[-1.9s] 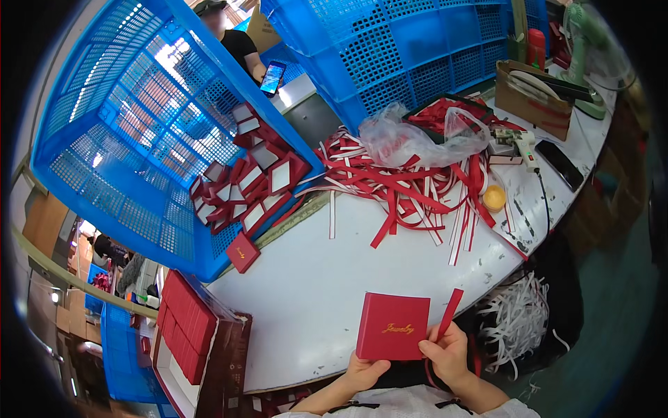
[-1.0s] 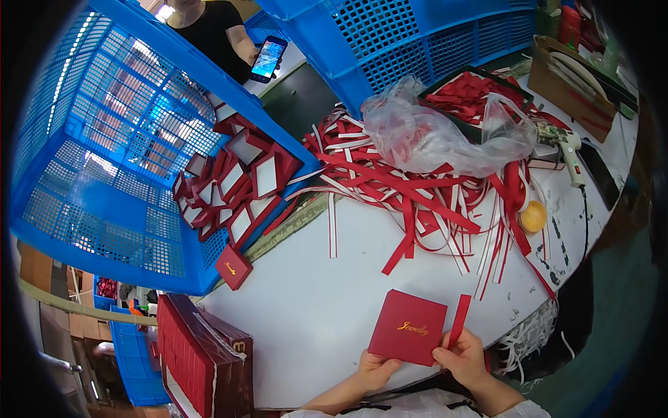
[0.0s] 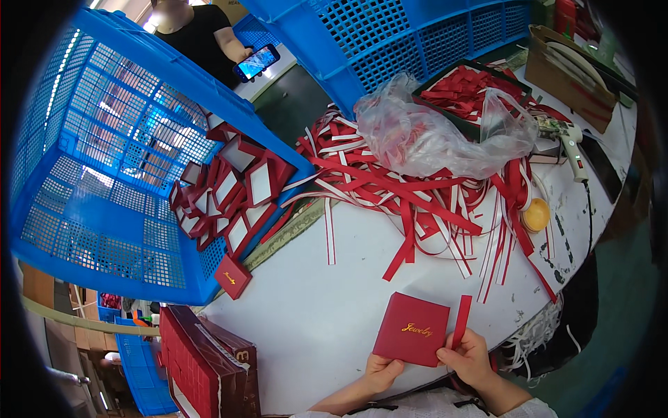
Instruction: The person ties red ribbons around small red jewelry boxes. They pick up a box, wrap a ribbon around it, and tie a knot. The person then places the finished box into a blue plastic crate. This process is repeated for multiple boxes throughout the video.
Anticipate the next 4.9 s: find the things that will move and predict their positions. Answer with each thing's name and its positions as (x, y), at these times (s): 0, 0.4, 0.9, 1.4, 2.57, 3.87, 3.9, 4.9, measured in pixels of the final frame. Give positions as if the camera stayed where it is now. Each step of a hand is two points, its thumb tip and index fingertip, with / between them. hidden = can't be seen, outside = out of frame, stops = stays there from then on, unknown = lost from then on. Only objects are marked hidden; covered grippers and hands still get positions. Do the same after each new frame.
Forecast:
red Jewelry box lid: (412, 329) (409, 333) (408, 340) (368, 328) (377, 391) (363, 361) (365, 363) (367, 353)
red ribbon strip: (459, 328) (456, 331) (456, 340) (463, 354) (432, 405) (428, 364) (428, 364) (413, 362)
left hand: (398, 360)/(409, 346) (392, 362)/(402, 346) (389, 371)/(400, 347) (349, 344)/(358, 318) (351, 403)/(376, 385) (311, 371)/(320, 367) (312, 372)/(321, 369) (312, 356)/(331, 350)
right hand: (440, 352)/(447, 349) (436, 356)/(443, 352) (436, 364)/(441, 360) (459, 349)/(443, 361) (427, 416)/(444, 412) (439, 362)/(428, 351) (437, 361)/(426, 350) (438, 355)/(431, 345)

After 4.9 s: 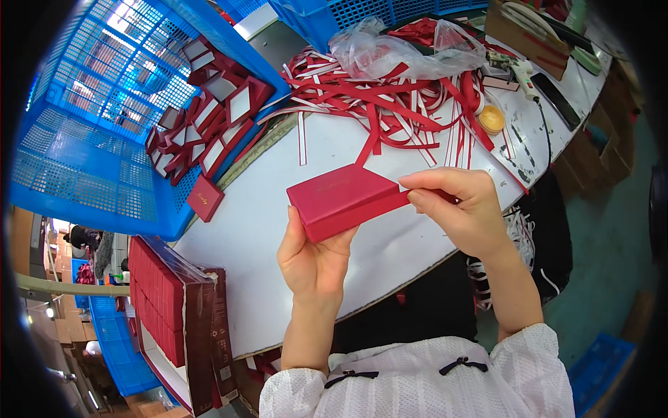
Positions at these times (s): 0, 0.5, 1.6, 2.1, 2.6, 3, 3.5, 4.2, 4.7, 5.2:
red Jewelry box lid: (342, 199) (341, 191) (362, 213) (363, 235) (366, 251) (377, 297) (185, 361) (164, 348) stops
red ribbon strip: (391, 203) (370, 219) (394, 232) (388, 241) (363, 250) (378, 303) (192, 362) (164, 339) hidden hidden
red ribbon strip: (373, 139) (373, 139) (373, 139) (373, 139) (373, 139) (373, 139) (376, 150) (378, 149) (348, 164) (289, 243)
white ribbon backing strip: hidden hidden hidden hidden hidden hidden hidden hidden (346, 173) (290, 247)
left hand: (285, 209)/(306, 191) (319, 208)/(336, 185) (335, 212)/(358, 198) (337, 225)/(356, 208) (351, 248)/(340, 219) (367, 301)/(362, 291) (171, 376)/(177, 372) (158, 358)/(158, 350) (168, 340)/(149, 333) (147, 308)/(132, 296)
right hand: (416, 197)/(406, 183) (395, 229)/(386, 211) (416, 216)/(418, 196) (414, 201)/(447, 144) (371, 253)/(379, 267) (387, 158)/(368, 141) (379, 153)/(370, 148) (379, 149)/(374, 145) (355, 167)/(342, 157) (324, 265)/(287, 239)

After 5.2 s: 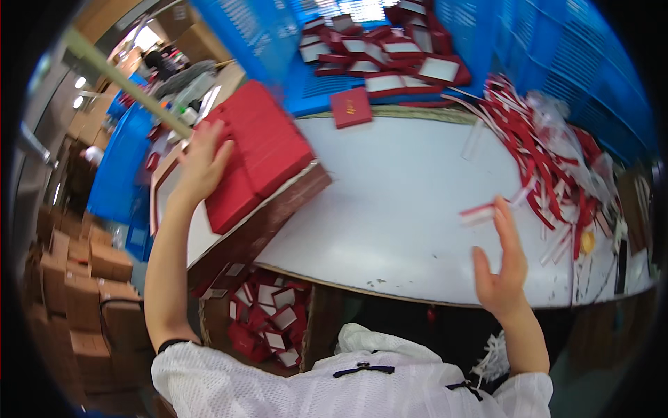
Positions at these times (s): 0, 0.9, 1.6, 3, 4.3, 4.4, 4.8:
red Jewelry box lid: (351, 108) (351, 108) (351, 108) (368, 103) (530, 255) (534, 249) (527, 259)
red ribbon strip: (486, 212) (496, 250) (466, 244) (514, 366) (556, 298) (551, 302) (517, 300)
white ribbon backing strip: (479, 215) (491, 250) (535, 313) hidden hidden hidden hidden
left hand: (228, 148)/(217, 125) (489, 260)/(497, 265) (392, 208)/(404, 206) (371, 111)/(345, 95) (480, 242)/(501, 232) (486, 240)/(508, 237) (490, 250)/(508, 246)
right hand: (482, 247)/(497, 210) (502, 270)/(511, 259) (564, 333)/(565, 326) (524, 349)/(504, 357) (545, 288)/(552, 283) (533, 306)/(529, 314) (513, 309)/(514, 323)

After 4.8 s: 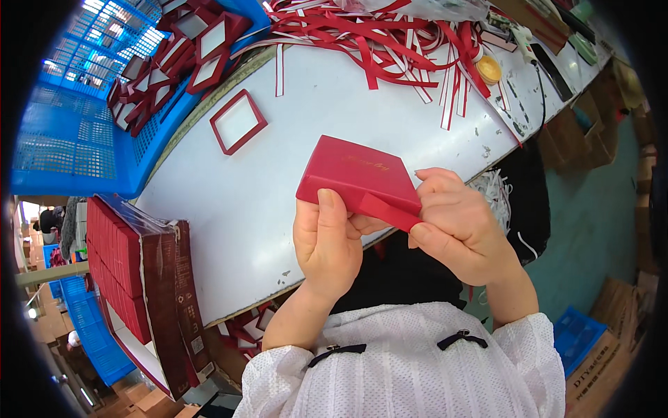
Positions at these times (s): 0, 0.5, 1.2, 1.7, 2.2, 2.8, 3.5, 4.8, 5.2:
red Jewelry box lid: (357, 180) (348, 177) (348, 182) (352, 176) (339, 172) (337, 185) (360, 192) (336, 222) (312, 206)
red ribbon strip: (409, 222) (407, 226) (405, 227) (408, 225) (394, 205) (405, 183) (393, 193) (368, 213) (342, 205)
left hand: (319, 195)/(346, 167) (321, 193)/(343, 164) (315, 213)/(336, 175) (359, 211)/(348, 180) (343, 188)/(329, 167) (278, 195)/(288, 179) (390, 221)/(384, 206) (315, 213)/(312, 211) (293, 203)/(278, 190)
right hand: (414, 235)/(434, 244) (412, 235)/(433, 244) (415, 235)/(432, 248) (417, 234)/(432, 244) (404, 207)/(414, 225) (424, 181)/(404, 163) (412, 193)/(398, 180) (393, 208)/(382, 204) (366, 203)/(358, 202)

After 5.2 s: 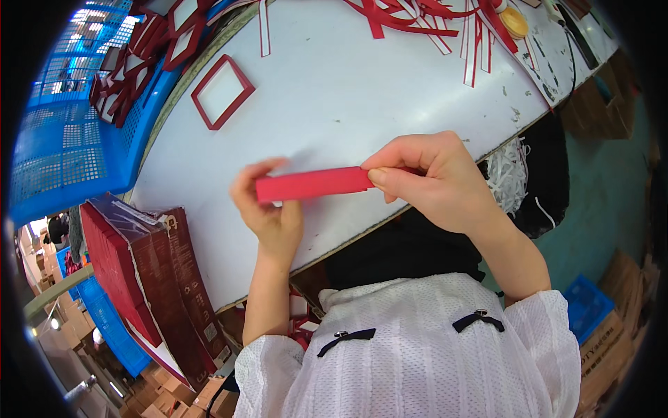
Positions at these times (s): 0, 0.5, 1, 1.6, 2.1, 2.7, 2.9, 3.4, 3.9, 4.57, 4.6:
red Jewelry box lid: (313, 184) (314, 190) (317, 190) (325, 192) (329, 193) (315, 204) (319, 201) (330, 203) (317, 202) stops
red ribbon strip: (350, 180) (334, 187) (337, 189) (345, 196) (348, 198) (366, 197) (365, 192) (365, 199) (346, 201) (326, 172) (325, 172)
left hand: (291, 179)/(272, 167) (291, 184)/(296, 161) (330, 197)/(301, 177) (345, 198)/(305, 196) (354, 201)/(305, 194) (351, 208)/(324, 186) (352, 211)/(328, 189) (359, 242)/(314, 203) (347, 265)/(299, 202) (268, 206)/(262, 184) (277, 207)/(266, 184)
right hand: (380, 179)/(370, 177) (353, 183)/(342, 178) (355, 181)/(341, 177) (367, 190)/(349, 186) (369, 190)/(352, 184) (353, 200)/(345, 195) (352, 199)/(349, 196) (389, 182)/(380, 176) (372, 178)/(363, 176) (348, 154)/(343, 149) (350, 154)/(345, 149)

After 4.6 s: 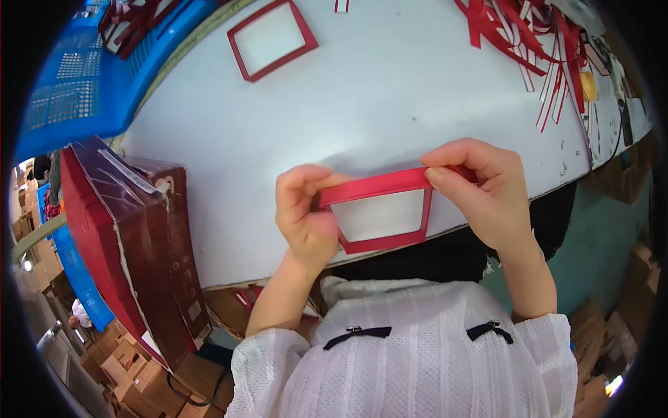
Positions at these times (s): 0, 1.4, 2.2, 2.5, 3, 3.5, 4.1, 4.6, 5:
red Jewelry box lid: (378, 210) (390, 205) (388, 211) (390, 212) (392, 212) (401, 198) (396, 211) (392, 216) (386, 216)
red ribbon strip: (402, 180) (412, 225) (411, 232) (411, 230) (410, 226) (408, 253) (406, 247) (401, 244) (389, 236)
left hand: (338, 209)/(314, 169) (367, 207)/(375, 188) (371, 222)/(368, 204) (372, 221)/(370, 200) (370, 214)/(367, 219) (392, 201)/(381, 193) (391, 217)/(382, 203) (396, 225)/(381, 212) (385, 217)/(365, 217)
right hand: (434, 168)/(427, 159) (462, 218)/(465, 198) (455, 220)/(472, 204) (449, 214)/(463, 201) (417, 227)/(430, 208) (452, 271)/(469, 212) (430, 227)/(451, 207) (429, 218)/(466, 180) (381, 263)/(404, 225)

